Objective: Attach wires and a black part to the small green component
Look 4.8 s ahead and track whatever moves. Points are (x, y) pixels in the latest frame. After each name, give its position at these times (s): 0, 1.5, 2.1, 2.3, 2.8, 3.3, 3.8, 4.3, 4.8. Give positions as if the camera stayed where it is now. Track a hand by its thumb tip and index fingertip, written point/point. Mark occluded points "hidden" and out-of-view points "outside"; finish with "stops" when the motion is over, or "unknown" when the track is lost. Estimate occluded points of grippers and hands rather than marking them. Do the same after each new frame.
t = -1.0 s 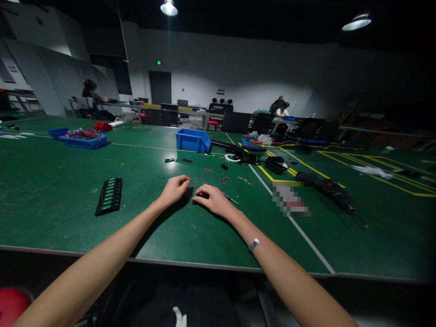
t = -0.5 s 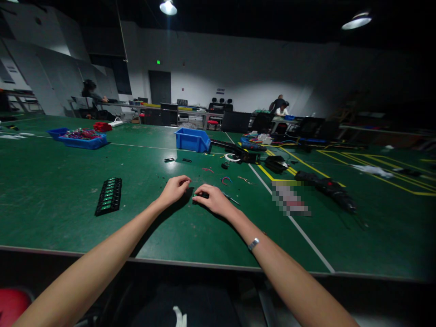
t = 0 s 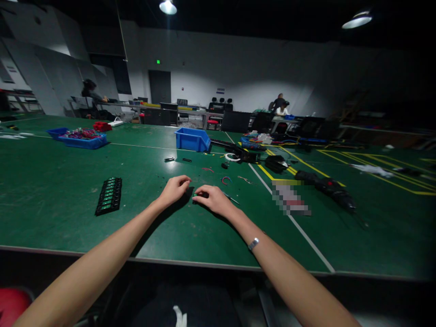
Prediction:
small green circuit board with black housing: (202, 194) (195, 192) (199, 186) (199, 185) (197, 187) stops
left hand: (189, 182)/(193, 183) (199, 190)/(200, 190) (199, 188)/(199, 189) (200, 190)/(202, 190) (200, 191)/(202, 193) stops
right hand: (194, 199)/(195, 196) (196, 193)/(193, 188) (202, 184)/(200, 176) (204, 183)/(198, 183) (201, 187)/(195, 187) stops

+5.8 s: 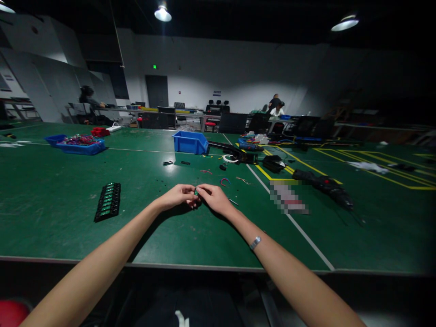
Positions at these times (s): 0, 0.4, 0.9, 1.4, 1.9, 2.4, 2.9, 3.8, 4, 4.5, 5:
left hand: (198, 198)/(201, 196) (198, 199)/(202, 198) (197, 196)/(196, 190) (196, 191)/(196, 188) (196, 190)/(198, 189) (196, 187)/(199, 189) (196, 187)/(198, 189) (196, 187)/(199, 190) (196, 188)/(200, 191) (196, 187)/(200, 189) (196, 186)/(202, 187)

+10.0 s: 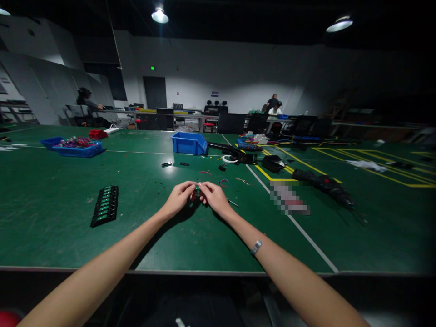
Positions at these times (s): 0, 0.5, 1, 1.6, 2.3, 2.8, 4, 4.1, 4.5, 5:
left hand: (196, 186)/(201, 188) (196, 187)/(200, 189) (196, 186)/(200, 191) (196, 186)/(199, 192) (196, 187)/(198, 194) stops

